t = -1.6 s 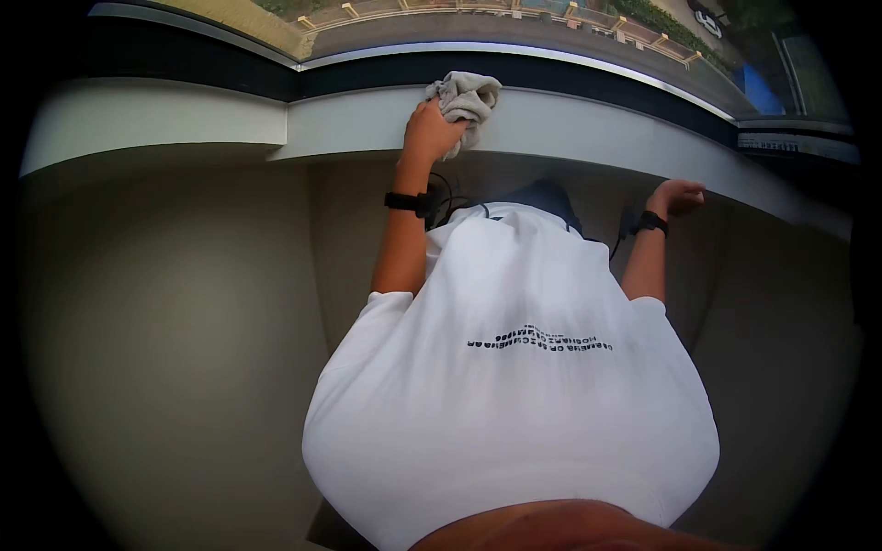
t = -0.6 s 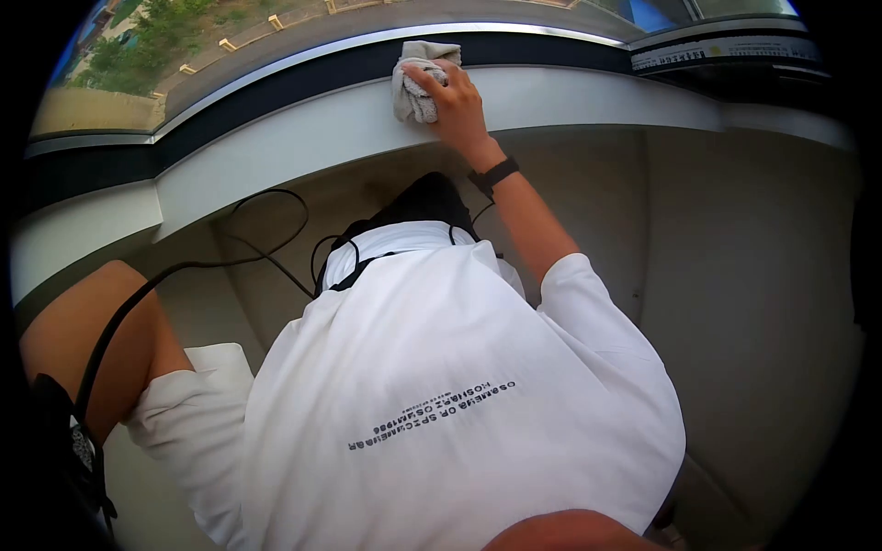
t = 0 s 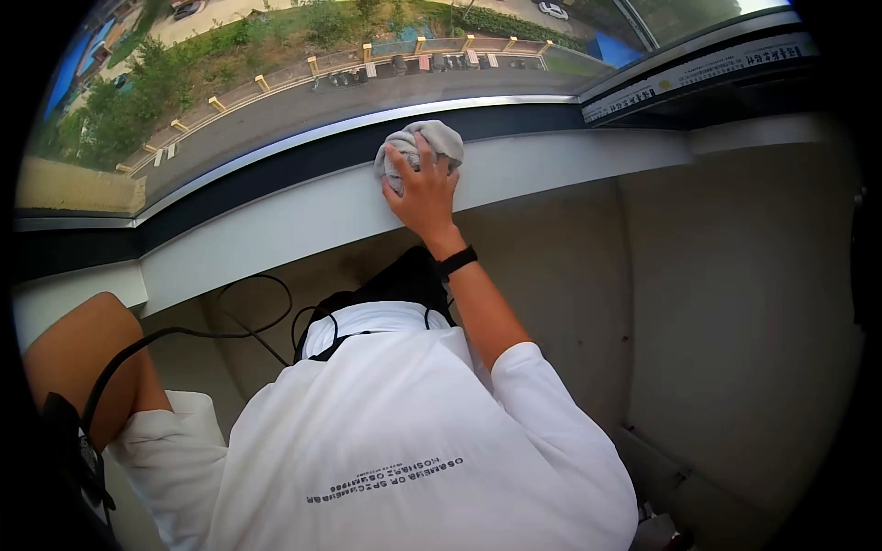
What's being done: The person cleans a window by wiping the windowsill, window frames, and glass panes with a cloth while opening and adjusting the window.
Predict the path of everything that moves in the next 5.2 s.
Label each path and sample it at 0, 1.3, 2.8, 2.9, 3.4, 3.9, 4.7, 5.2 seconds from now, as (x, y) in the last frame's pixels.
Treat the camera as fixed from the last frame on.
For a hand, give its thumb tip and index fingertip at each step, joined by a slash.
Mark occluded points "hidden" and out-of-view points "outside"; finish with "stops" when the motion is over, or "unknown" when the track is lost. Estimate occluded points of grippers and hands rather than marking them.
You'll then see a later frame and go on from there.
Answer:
light grey cleaning cloth: (419, 152) (515, 160) (642, 166) (621, 162) (693, 183) (676, 167) (793, 92) (792, 96)
right hand: (390, 177)/(390, 145) (489, 174)/(495, 151) (628, 160)/(633, 158) (607, 156)/(611, 157) (686, 177)/(692, 173) (670, 172)/(677, 153) (778, 113)/(804, 89) (784, 112)/(798, 73)

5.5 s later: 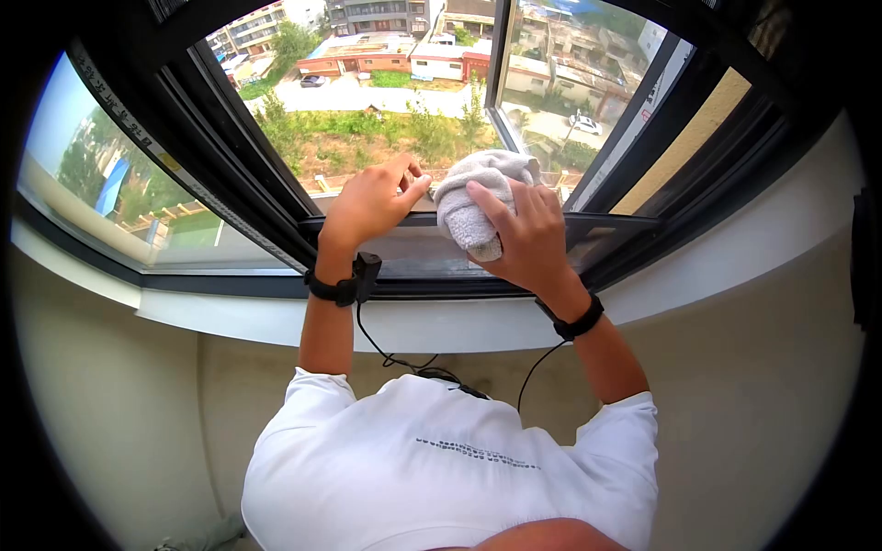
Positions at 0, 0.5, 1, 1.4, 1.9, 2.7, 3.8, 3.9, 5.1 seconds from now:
light grey cleaning cloth: (482, 200) (604, 209) (589, 181) (770, 85) (808, 136) (702, 142) (643, 132) (642, 137) (692, 198)
right hand: (481, 238)/(473, 190) (599, 235)/(604, 200) (581, 218)/(591, 164) (731, 93)/(804, 66) (782, 116)/(823, 93) (678, 163)/(710, 124) (630, 151)/(647, 102) (635, 160)/(645, 109) (677, 209)/(699, 177)

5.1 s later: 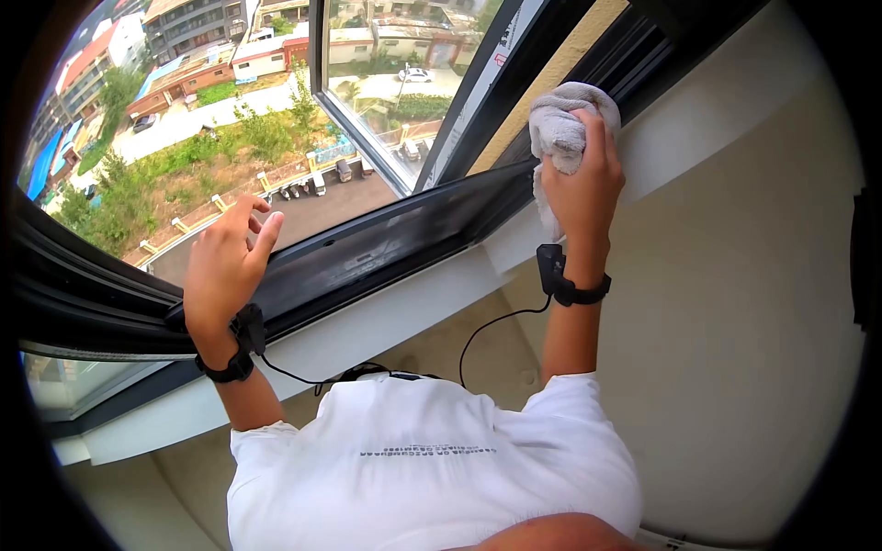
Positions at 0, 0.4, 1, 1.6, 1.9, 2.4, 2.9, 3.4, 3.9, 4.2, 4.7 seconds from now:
light grey cleaning cloth: (568, 134) (583, 128) (584, 129) (376, 219) (324, 213) (204, 272) (321, 214) (476, 187) (430, 251) (412, 276) (381, 269)
left hand: (277, 218)/(262, 215) (276, 216)/(260, 213) (277, 217)/(262, 217) (276, 220)/(260, 218) (270, 283)/(276, 278) (104, 262)/(41, 301) (117, 250)/(48, 295) (116, 265)/(64, 289) unknown
right hand: (553, 147)/(574, 111) (575, 125)/(612, 99) (572, 129)/(598, 113) (376, 240)/(371, 182) (319, 240)/(319, 184) (212, 293)/(196, 250) (326, 232)/(312, 192) (462, 200)/(477, 176) unknown

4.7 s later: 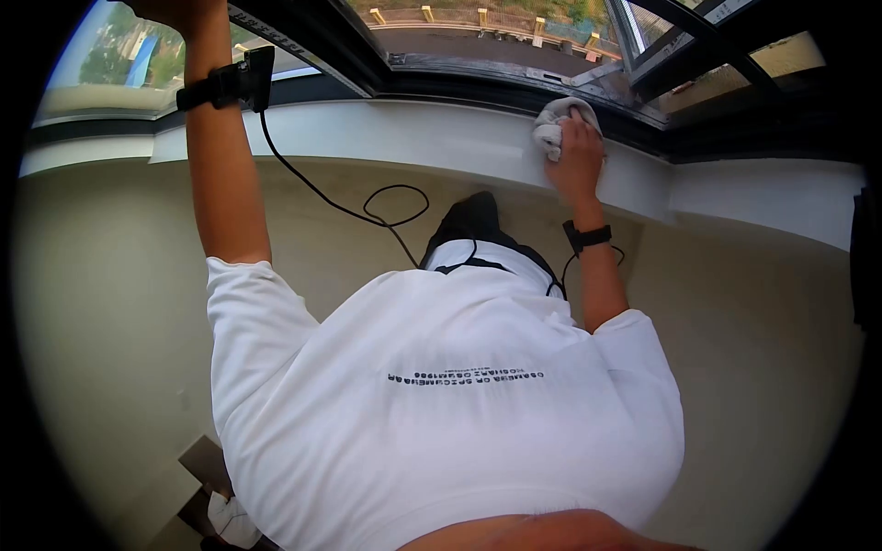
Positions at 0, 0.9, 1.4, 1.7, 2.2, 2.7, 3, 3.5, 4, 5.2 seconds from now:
light grey cleaning cloth: (564, 128) (637, 207) (643, 184) (603, 203) (634, 237) (648, 266) (672, 291) (650, 255) (617, 193) (360, 138)
right hand: (551, 149)/(556, 123) (617, 211)/(647, 201) (642, 189)/(660, 180) (599, 210)/(619, 194) (624, 237)/(649, 225) (646, 272)/(664, 265) (669, 293)/(685, 288) (640, 261)/(658, 250) (602, 214)/(613, 199) (351, 135)/(361, 129)

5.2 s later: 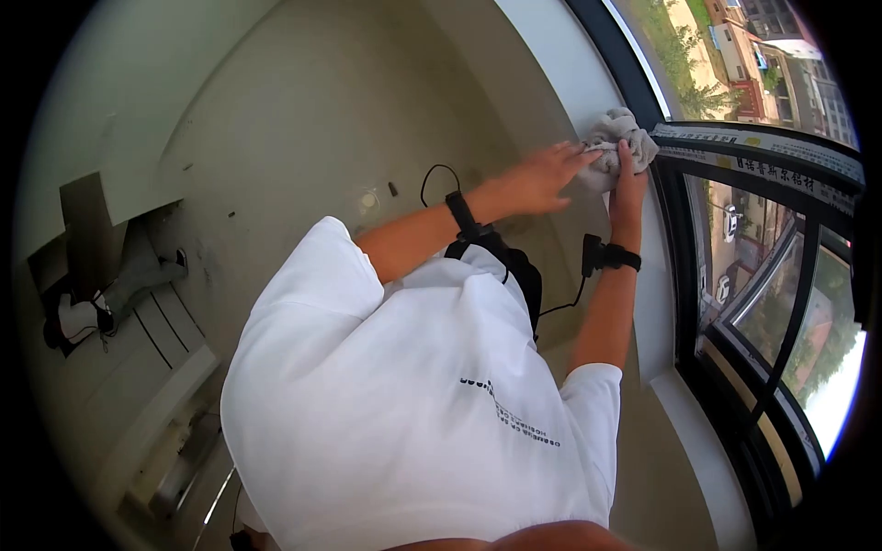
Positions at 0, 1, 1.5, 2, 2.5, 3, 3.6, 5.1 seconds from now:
light grey cleaning cloth: (617, 146) (648, 199) (606, 97) (585, 51) hidden (758, 5) hidden (747, 136)
left hand: (565, 200)/(598, 151) (622, 207)/(643, 184) (601, 111)/(603, 88) (591, 39)/(583, 32) unknown
right hand: (623, 142)/(619, 134) (632, 207)/(637, 194) (805, 293)/(809, 291) (818, 287)/(812, 274) (804, 291)/(801, 280) (800, 287)/(797, 286) (798, 296)/(795, 297) (794, 292)/(795, 297)

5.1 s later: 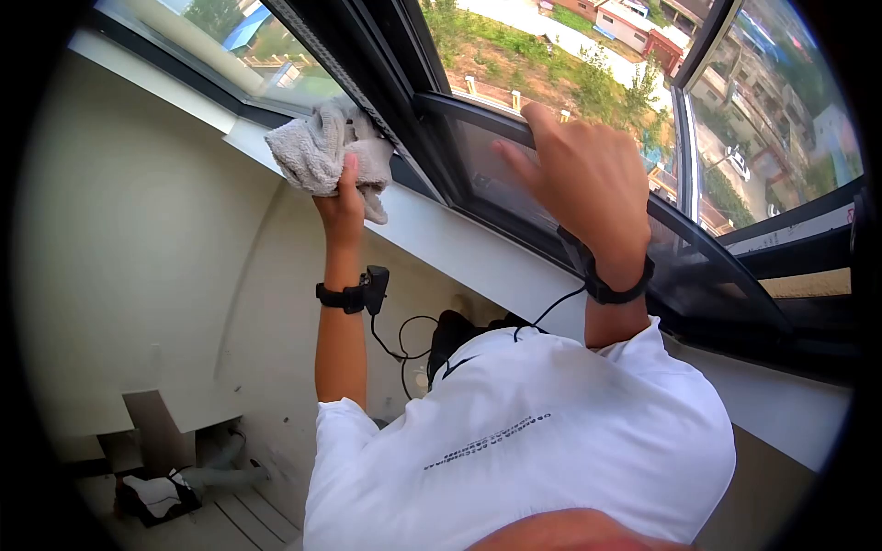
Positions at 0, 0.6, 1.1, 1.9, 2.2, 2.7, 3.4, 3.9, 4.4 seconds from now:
light grey cleaning cloth: (332, 156) (403, 133) (362, 98) (349, 50) (397, 39) outside (377, 91) (374, 60) (404, 175)
left hand: (343, 159)/(338, 139) (426, 156)/(391, 117) (364, 112)/(315, 62) (307, 7)/outside (385, 35)/outside outside (399, 69)/(358, 45) outside outside
right hand: (505, 149)/(548, 142) (505, 152)/(547, 139) (506, 159)/(544, 139) (509, 155)/(546, 139) (510, 154)/(542, 135) (507, 157)/(542, 138) (355, 33)/outside outside (411, 34)/(393, 15)

